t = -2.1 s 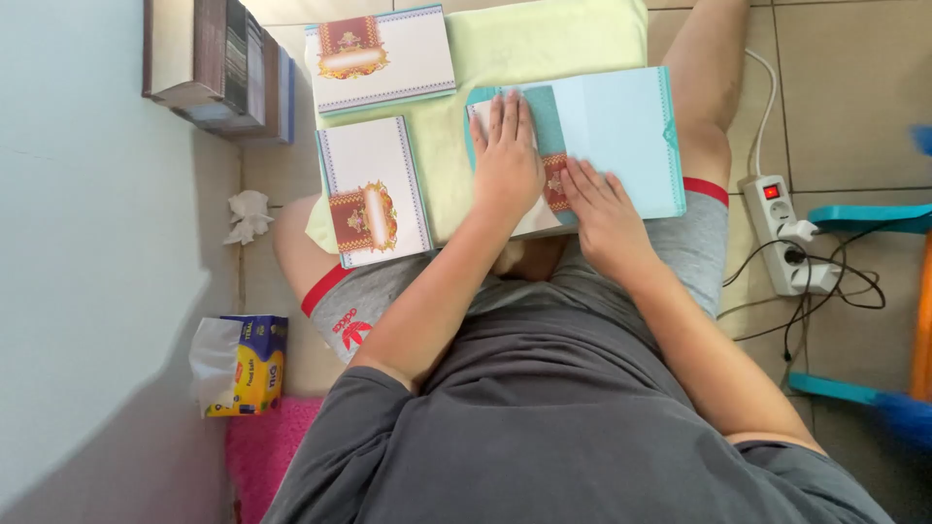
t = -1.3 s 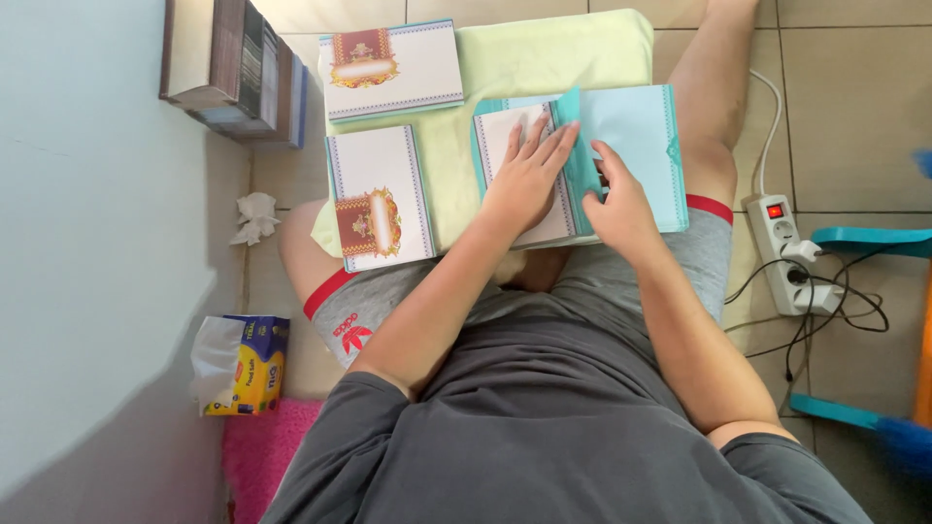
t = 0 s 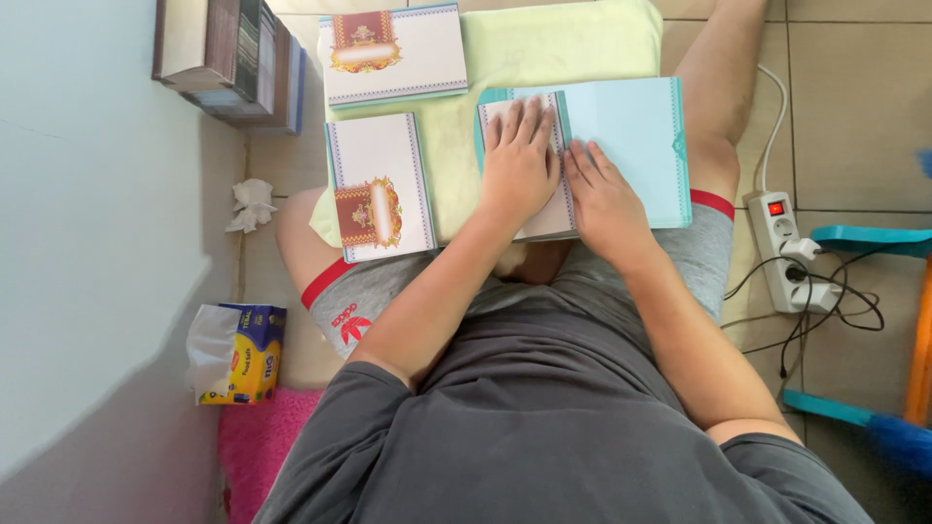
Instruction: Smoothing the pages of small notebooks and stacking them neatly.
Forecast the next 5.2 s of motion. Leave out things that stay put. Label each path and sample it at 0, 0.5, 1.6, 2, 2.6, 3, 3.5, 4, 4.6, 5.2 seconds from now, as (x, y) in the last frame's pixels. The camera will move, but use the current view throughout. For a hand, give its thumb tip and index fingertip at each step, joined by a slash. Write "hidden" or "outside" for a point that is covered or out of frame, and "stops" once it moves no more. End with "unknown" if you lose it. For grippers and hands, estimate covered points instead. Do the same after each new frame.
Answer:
white and teal folded card: (527, 166) (531, 160) (528, 163) (532, 161) (541, 181) (513, 186) (383, 187) (372, 186) stops
white and teal folded card: hidden hidden hidden hidden hidden hidden (593, 157) (589, 156) (580, 154) (569, 156)
left hand: (551, 150)/(546, 108) (551, 145)/(542, 100) (550, 145)/(541, 98) (549, 147)/(546, 104) (595, 207)/(584, 159) (534, 235)/(554, 171) (355, 226)/(322, 161) (606, 173)/(604, 136) (602, 174)/(601, 138) (587, 151)/(600, 134)
right hand: (572, 190)/(566, 154) (562, 136)/(554, 98) (573, 196)/(570, 157) (572, 144)/(557, 107) (651, 170)/(638, 134) (642, 167)/(618, 137) (625, 172)/(604, 151) (665, 174)/(709, 139) (665, 179)/(685, 130) (635, 215)/(650, 168)

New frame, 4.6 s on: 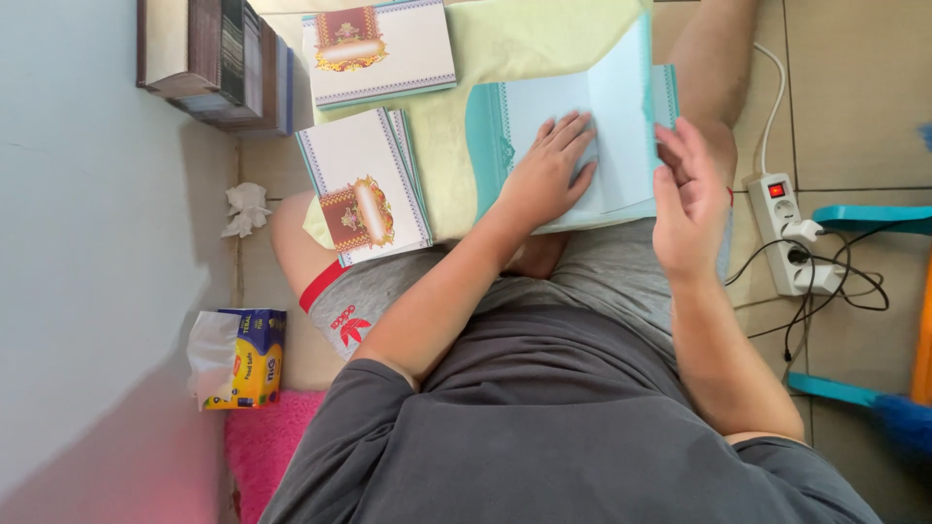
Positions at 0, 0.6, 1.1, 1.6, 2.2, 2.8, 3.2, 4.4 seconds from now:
white and teal folded card: (571, 146) (559, 148) (546, 146) (537, 149) stops
left hand: (594, 165)/(593, 129) (578, 143)/(591, 124) (544, 133)/(512, 69) (561, 141)/(555, 95) (571, 148)/(548, 89) (563, 142)/(537, 89) (559, 140)/(536, 90) (545, 151)/(555, 116)
right hand: (657, 169)/(676, 119) (626, 207)/(640, 158) (592, 187)/(587, 147) (597, 159)/(585, 117) (596, 179)/(586, 136) (595, 201)/(596, 155) (581, 126)/(575, 84) (611, 187)/(598, 180)

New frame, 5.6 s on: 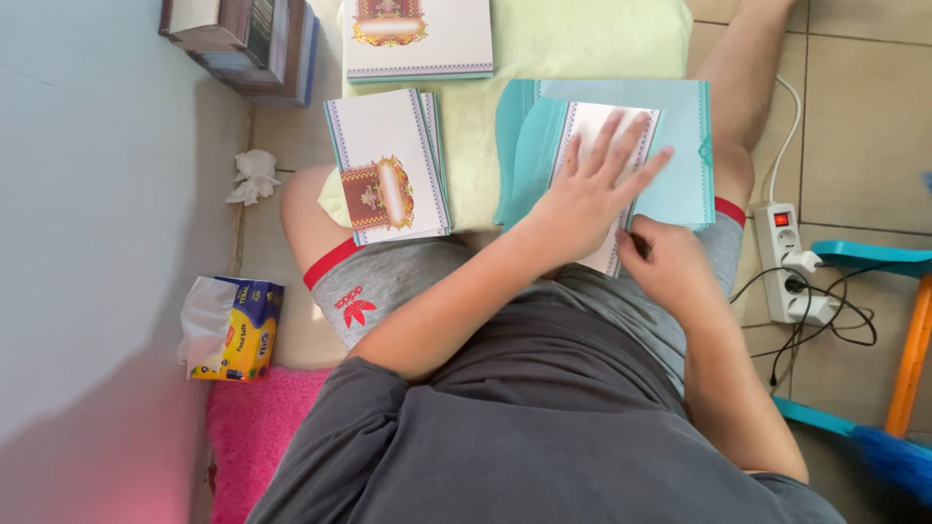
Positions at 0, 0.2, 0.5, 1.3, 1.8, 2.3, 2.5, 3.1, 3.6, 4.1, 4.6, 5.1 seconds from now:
white and teal folded card: (585, 183) (627, 205) (653, 127) (545, 162) (543, 162) (543, 162) (541, 163) (543, 165) (545, 164) (549, 170) (564, 164) (563, 158)
left hand: (593, 199)/(667, 147) (648, 184)/(633, 197) (599, 143)/(594, 129) (570, 163)/(560, 96) (575, 160)/(565, 111) (570, 160)/(558, 109) (571, 157)/(555, 108) (572, 158)/(557, 110) (564, 161)/(553, 110) (545, 159)/(547, 110) (572, 162)/(595, 150) (577, 161)/(602, 153)
right hand: (614, 238)/(637, 257) (688, 216)/(685, 211) (671, 179)/(686, 137) (571, 217)/(582, 190) (588, 211)/(582, 165) (586, 141)/(571, 98) (593, 212)/(584, 168) (591, 190)/(583, 149) (589, 142)/(573, 103) (569, 229)/(613, 161) (625, 196)/(656, 140) (618, 207)/(623, 152)

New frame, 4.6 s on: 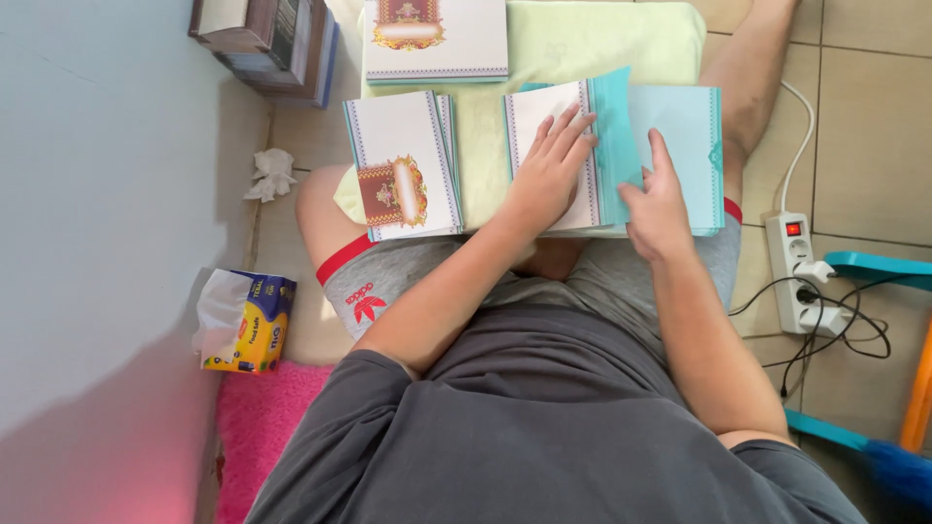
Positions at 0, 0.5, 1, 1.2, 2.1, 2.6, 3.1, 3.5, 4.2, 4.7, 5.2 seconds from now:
white and teal folded card: (565, 156) (564, 150) (557, 148) (556, 157) (554, 154) (552, 156) (551, 154) (542, 179) (417, 157) (403, 159) (400, 152)
stack of unfolded teal cards: (644, 159) (644, 159) (644, 159) (644, 159) (644, 159) (644, 159) (644, 159) (644, 159) (644, 159) (605, 151) (644, 145)
lap board covered in pale green cloth: (521, 116) (521, 116) (521, 116) (521, 116) (521, 116) (521, 116) (521, 116) (521, 116) (521, 116) (518, 112) (543, 107)
left hand: (573, 153)/(595, 140) (578, 152)/(603, 144) (588, 159)/(601, 120) (580, 158)/(574, 111) (577, 147)/(570, 99) (577, 148)/(567, 97) (590, 152)/(593, 106) (573, 246)/(615, 180) (393, 191)/(377, 134) (371, 147)/(367, 139) (365, 142)/(363, 129)
right hand: (626, 187)/(658, 132) (619, 198)/(624, 143) (604, 189)/(593, 161) (604, 206)/(607, 154) (592, 132)/(588, 95) (596, 189)/(592, 150) (604, 178)/(592, 152) (637, 168)/(619, 159) (633, 163)/(621, 160) (694, 142)/(681, 144) (745, 137)/(748, 134)

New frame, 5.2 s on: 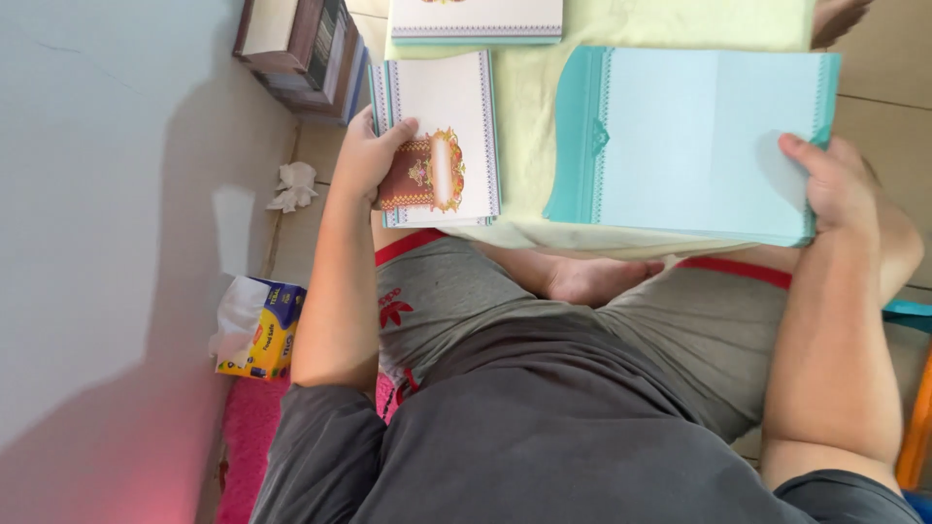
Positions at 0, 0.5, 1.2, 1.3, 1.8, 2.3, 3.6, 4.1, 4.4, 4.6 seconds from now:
white and teal folded card: (441, 137) (440, 137) (435, 126) (434, 119) (434, 145) (447, 64) (473, 115) stops
stack of unfolded teal cards: (690, 144) (691, 153) (653, 160) (651, 165) (644, 162) (656, 116) (690, 111) (826, 82) (877, 38) (866, 55)
lap board covered in pale green cloth: (590, 99) (590, 111) (563, 87) (565, 81) (566, 76) (589, 21) (633, 34) stops
pile of folded white cards: (437, 140) (435, 140) (429, 131) (428, 124) (429, 148) (440, 68) (468, 116) stops
left hand: (407, 124)/(404, 111) (405, 126)/(401, 107) (404, 120)/(400, 102) (402, 114)/(398, 94) (411, 139)/(380, 118) (425, 51)/(394, 25) (598, 136)/(568, 79) (606, 105)/(590, 72) (586, 116)/(579, 71) (589, 136)/(583, 57)
right hand: (794, 142)/(795, 139) (793, 157)/(796, 147) (737, 167)/(736, 155) (739, 169)/(734, 162) (723, 161)/(733, 154) (725, 139)/(733, 131) (736, 144)/(778, 126) (888, 137)/(921, 83) (851, 160)/(887, 124) (827, 162)/(860, 128)

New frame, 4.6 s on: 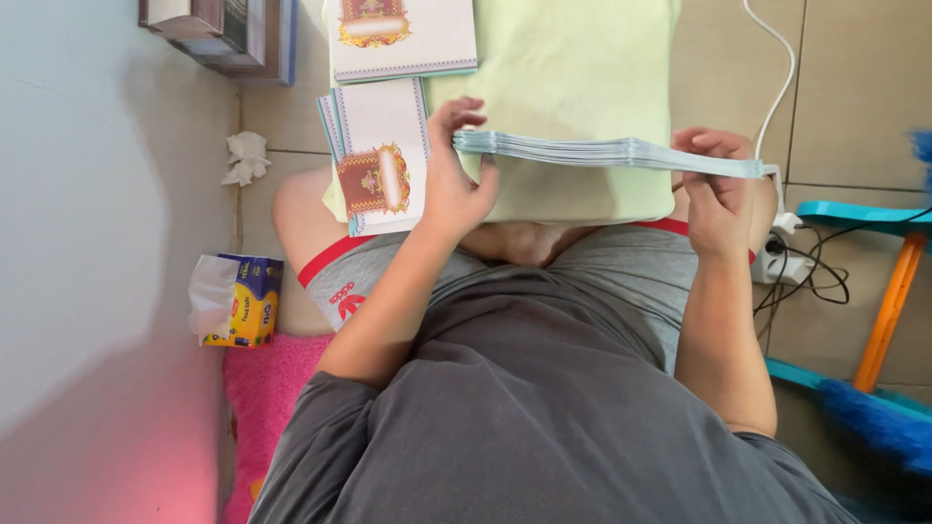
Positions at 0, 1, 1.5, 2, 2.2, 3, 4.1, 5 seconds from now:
white and teal folded card: hidden hidden hidden (590, 147) (585, 149) (569, 148) (551, 147) (555, 149)
stack of unfolded teal cards: (609, 151) (614, 129) (593, 131) (584, 135) (601, 131) stops
left hand: (486, 164)/(466, 102) (497, 149)/(484, 117) (505, 154)/(491, 138) (591, 169)/(598, 133) (585, 171)/(597, 133) (577, 147)/(590, 134) (587, 127)/(593, 93) (591, 115)/(588, 67)
right hand: (687, 170)/(704, 144) (669, 165)/(687, 137) (676, 152)/(685, 137) (667, 157)/(672, 141) (664, 165)/(691, 129) (615, 190)/(591, 160) (596, 168)/(597, 138) (605, 192)/(604, 150)

